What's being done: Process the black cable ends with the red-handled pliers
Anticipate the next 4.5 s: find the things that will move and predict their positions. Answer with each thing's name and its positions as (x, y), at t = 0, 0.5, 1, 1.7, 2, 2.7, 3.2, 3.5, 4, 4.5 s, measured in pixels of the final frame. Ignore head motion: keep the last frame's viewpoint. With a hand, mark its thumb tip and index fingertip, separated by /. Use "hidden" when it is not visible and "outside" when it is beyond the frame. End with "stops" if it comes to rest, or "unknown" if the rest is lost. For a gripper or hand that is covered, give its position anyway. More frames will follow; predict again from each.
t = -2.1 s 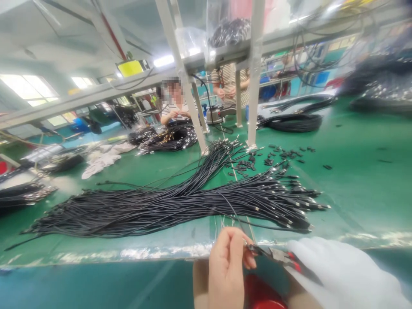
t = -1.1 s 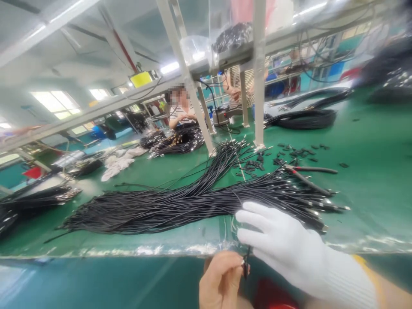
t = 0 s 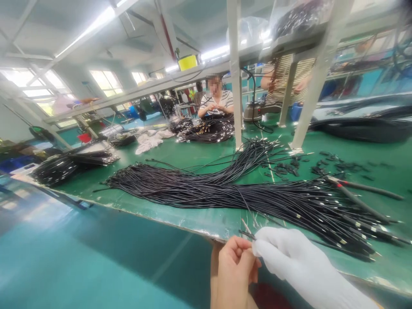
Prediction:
black cable with metal plug: (250, 238) (249, 241) (253, 236) (262, 222) (263, 226) (257, 237) (258, 234) (261, 235) (259, 241) (255, 239)
left hand: (258, 245)/(251, 253) (258, 237)/(249, 255) (259, 238)/(251, 251) (269, 218)/(258, 221) (265, 217)/(267, 223) (262, 225)/(260, 228) (257, 225)/(263, 229) (257, 225)/(257, 228) (257, 232)/(263, 234) (248, 227)/(257, 228)
right hand: (257, 244)/(271, 267) (271, 247)/(267, 253) (259, 242)/(274, 260) (265, 236)/(272, 254) (262, 233)/(279, 252) (262, 248)/(280, 262) (270, 231)/(259, 219) (274, 229)/(265, 229) (264, 231)/(257, 237) (248, 222)/(250, 246)

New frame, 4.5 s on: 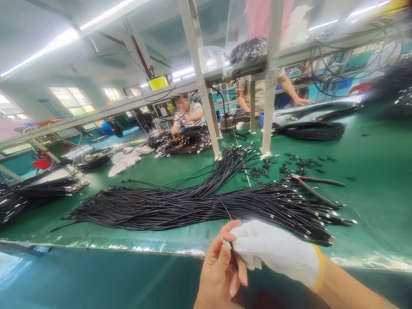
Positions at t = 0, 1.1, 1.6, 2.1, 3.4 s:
black cable with metal plug: (232, 252) (230, 251) (233, 240) (221, 256) (221, 254)
left hand: (224, 242)/(234, 240) (225, 235)/(226, 233) (233, 236)/(232, 235) (211, 235)/(217, 236) (209, 245)/(216, 244)
right hand: (224, 236)/(230, 261) (236, 239)/(233, 242) (240, 241)/(241, 257) (287, 189)/(281, 200) (248, 256)/(242, 259)

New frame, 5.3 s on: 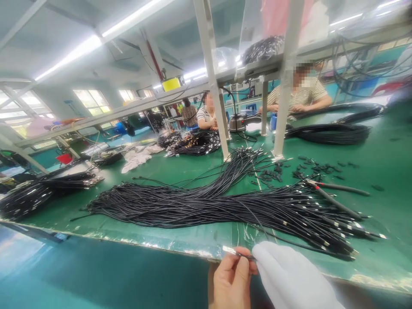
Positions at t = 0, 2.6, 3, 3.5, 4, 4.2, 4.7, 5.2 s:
black cable with metal plug: (239, 255) hidden hidden hidden hidden (244, 215) (246, 220) (255, 227)
right hand: (264, 263)/(251, 250) (283, 163)/(288, 162) (267, 176)/(275, 178) (262, 184)/(265, 180) (258, 185)/(261, 180) (256, 184)/(260, 180) (275, 213)/(259, 206) (268, 226)/(259, 216)

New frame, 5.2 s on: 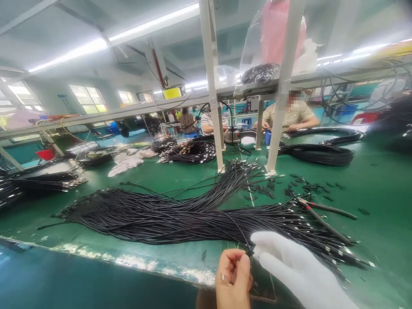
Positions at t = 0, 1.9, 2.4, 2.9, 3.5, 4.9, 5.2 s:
black cable with metal plug: (248, 250) (214, 286) (210, 285) (215, 292) (216, 307) outside outside
small black connector shell: (252, 249) hidden (216, 285) (219, 293) hidden hidden hidden
left hand: (246, 254)/(246, 258) (205, 287)/(211, 275) (213, 288)/(215, 281) (213, 289)/(213, 282) (210, 301)/(215, 305) outside/(233, 306) outside/(230, 300)

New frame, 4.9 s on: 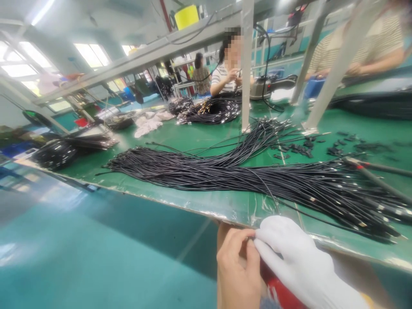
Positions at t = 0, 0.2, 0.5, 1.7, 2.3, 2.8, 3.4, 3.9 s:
black cable with metal plug: (252, 239) (251, 237) (253, 236) (255, 228) (258, 235) (258, 242) stops
small black connector shell: hidden hidden (256, 236) (258, 228) (264, 234) (264, 240) hidden hidden
left hand: (247, 242)/(260, 236) (249, 238)/(257, 232) (250, 232)/(261, 229) (258, 225)/(254, 226) (256, 235)/(253, 236) (256, 244)/(254, 246) (257, 247)/(257, 247) (251, 251)/(260, 253)
right hand: (259, 238)/(261, 245) (258, 236)/(261, 245) (262, 232)/(271, 249) (273, 229)/(265, 230) (275, 232)/(273, 233) (276, 236)/(273, 237) (281, 238)/(275, 237) (290, 241)/(277, 233)

